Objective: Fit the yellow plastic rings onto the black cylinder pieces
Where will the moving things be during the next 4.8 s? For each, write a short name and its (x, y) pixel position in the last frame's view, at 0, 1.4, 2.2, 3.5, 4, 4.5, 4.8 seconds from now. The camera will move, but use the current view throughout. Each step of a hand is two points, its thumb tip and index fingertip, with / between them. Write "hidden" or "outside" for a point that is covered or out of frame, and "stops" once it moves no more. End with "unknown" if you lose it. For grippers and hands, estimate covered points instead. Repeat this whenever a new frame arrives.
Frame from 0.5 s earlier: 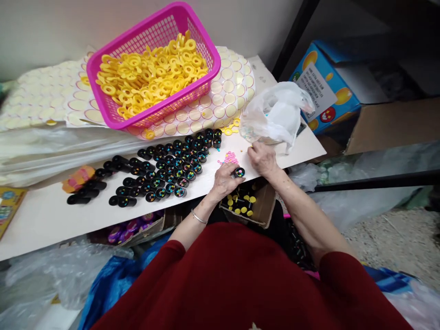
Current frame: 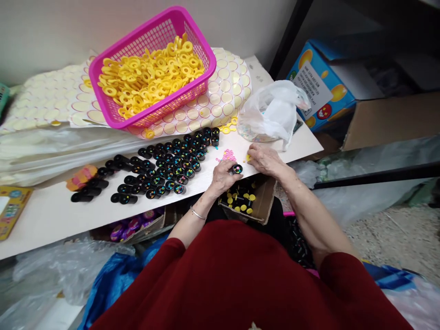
yellow plastic ring: (248, 158) (242, 168) (240, 171) stops
left hand: (240, 175)/(238, 165) (238, 163)/(239, 166) stops
right hand: (249, 160)/(249, 159) (245, 166)/(247, 175) (238, 159)/(240, 166) (241, 158)/(240, 173) (240, 160)/(241, 168) (238, 160)/(237, 168) (237, 161)/(237, 167)

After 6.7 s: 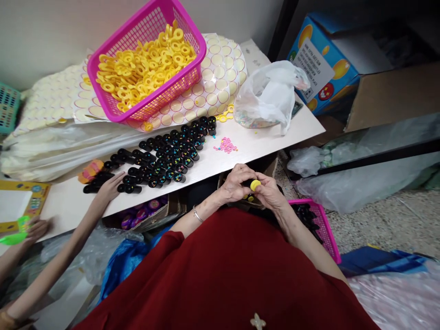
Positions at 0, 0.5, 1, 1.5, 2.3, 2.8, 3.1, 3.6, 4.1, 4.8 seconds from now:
left hand: (261, 190)/(260, 183) (263, 195)/(261, 184) (201, 160)/(198, 156) (202, 156)/(203, 157) (229, 159)/(223, 151) (230, 160)/(227, 150) (232, 159)/(229, 153) (231, 161)/(229, 152) (231, 161)/(229, 152) (227, 160)/(228, 155)
right hand: (256, 186)/(249, 176) (261, 182)/(250, 177) (242, 189)/(240, 185) (240, 189)/(239, 186) (236, 148)/(234, 151) (243, 144)/(240, 147) (233, 149)/(233, 153) (249, 147)/(245, 149) (245, 147)/(242, 151) (227, 154)/(225, 159)

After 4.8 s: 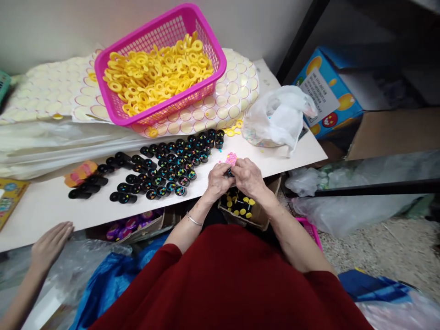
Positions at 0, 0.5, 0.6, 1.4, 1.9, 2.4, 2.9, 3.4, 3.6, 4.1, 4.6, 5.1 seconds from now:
black cylinder piece: (229, 171) (231, 171) (231, 171) (233, 173) (247, 168) (250, 170) (256, 173) stops
yellow plastic ring: hidden (230, 130) (230, 130) (257, 164) (263, 165) (257, 168) (260, 170) stops
left hand: (232, 176)/(233, 171) (236, 176)/(233, 168) (235, 176)/(233, 168) (237, 177)/(235, 170) (251, 174)/(249, 168) (252, 172)/(255, 171) (260, 165)/(258, 168) (258, 165)/(257, 169) (258, 165)/(257, 169) (258, 164)/(259, 168) (259, 163)/(256, 169) (261, 161)/(254, 169)
right hand: (233, 170)/(230, 175) (235, 138)/(230, 137) (233, 136)/(228, 136) (259, 156)/(260, 160) (259, 168)/(260, 164) (256, 172)/(252, 168) (254, 170)/(254, 166) (258, 163)/(256, 166) stops

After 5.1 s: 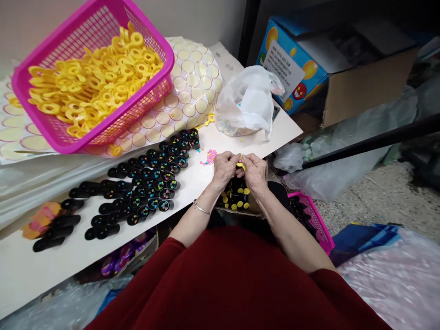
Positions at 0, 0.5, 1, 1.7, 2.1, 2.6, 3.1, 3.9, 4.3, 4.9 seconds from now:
black cylinder piece: (239, 170) (239, 171) (237, 170) (252, 186) hidden hidden hidden hidden hidden hidden
yellow plastic ring: (240, 165) (240, 166) (240, 166) (258, 184) (271, 195) (256, 196) hidden hidden hidden hidden
left hand: (242, 153)/(237, 163) (240, 154)/(235, 164) (238, 160)/(240, 162) (257, 186)/(258, 182) (267, 196)/(269, 198) (254, 196)/(254, 199) (183, 187)/(178, 183) (214, 179)/(214, 167) (223, 175)/(220, 169) (223, 175)/(222, 169)
right hand: (241, 155)/(241, 161) (239, 153)/(241, 162) (239, 154)/(240, 162) (261, 193)/(257, 173) (264, 199)/(262, 183) (252, 203)/(246, 187) (241, 197)/(238, 191) (226, 163)/(225, 164) (223, 167)/(219, 170) (222, 170)/(218, 174)

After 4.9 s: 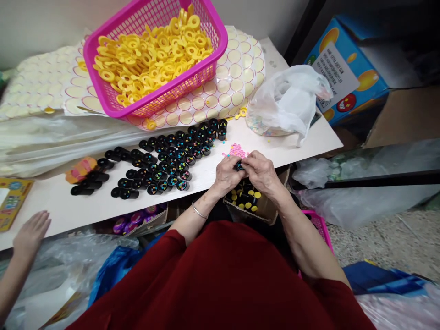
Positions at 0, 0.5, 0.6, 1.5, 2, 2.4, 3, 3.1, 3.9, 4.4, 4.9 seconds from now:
black cylinder piece: (239, 166) (240, 165) (240, 166) (241, 165) (238, 165) (238, 164) (242, 169) (241, 171) (242, 167) (241, 166) (248, 179)
yellow plastic ring: (241, 114) (241, 114) (241, 114) (259, 151) (246, 163) (241, 162) (243, 166) (242, 167) (245, 162) (244, 161) (261, 185)
left hand: (242, 170)/(243, 163) (243, 170)/(242, 163) (244, 170)/(242, 162) (246, 170)/(243, 162) (246, 169)/(244, 161) (240, 164)/(242, 156) (243, 158)/(246, 160) (243, 158)/(245, 161) (244, 158)/(244, 163) (251, 165)/(246, 162) (263, 188)/(262, 184)
right hand: (244, 163)/(238, 167) (250, 138)/(243, 137) (243, 130)/(236, 128) (260, 151)/(258, 146) (245, 166)/(242, 161) (242, 165)/(238, 161) (243, 156)/(240, 161) (243, 156)/(241, 163) (238, 160)/(243, 162) (248, 166)/(246, 165) (254, 191)/(254, 171)

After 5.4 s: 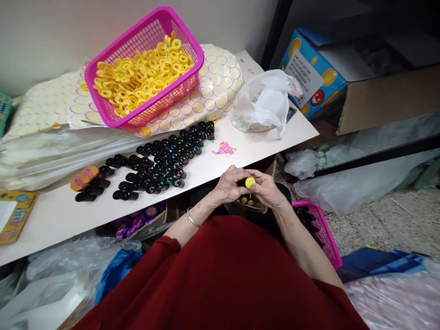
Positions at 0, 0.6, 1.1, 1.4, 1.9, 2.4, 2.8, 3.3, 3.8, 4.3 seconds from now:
black cylinder piece: (242, 182) (246, 187) (248, 190) hidden hidden hidden hidden hidden hidden hidden
yellow plastic ring: (250, 182) (255, 192) (256, 189) (251, 185) (240, 185) hidden hidden hidden hidden hidden
handful of yellow plastic rings: hidden hidden hidden hidden hidden (161, 78) (157, 81) (147, 36) (249, 119) (241, 127)
left hand: (256, 190)/(254, 182) (258, 194)/(254, 195) (251, 191)/(256, 185) (247, 189)/(250, 186) (149, 88)/(144, 80) (160, 106)/(154, 84) (164, 96)/(159, 73) (160, 62)/(151, 50) (242, 123)/(243, 116) (231, 126)/(242, 113)
right hand: (248, 186)/(243, 172) (252, 195)/(247, 183) (251, 193)/(250, 182) (247, 188)/(243, 180) (242, 185)/(240, 181) (173, 81)/(174, 71) (158, 93)/(154, 74) (146, 54)/(144, 38) unknown

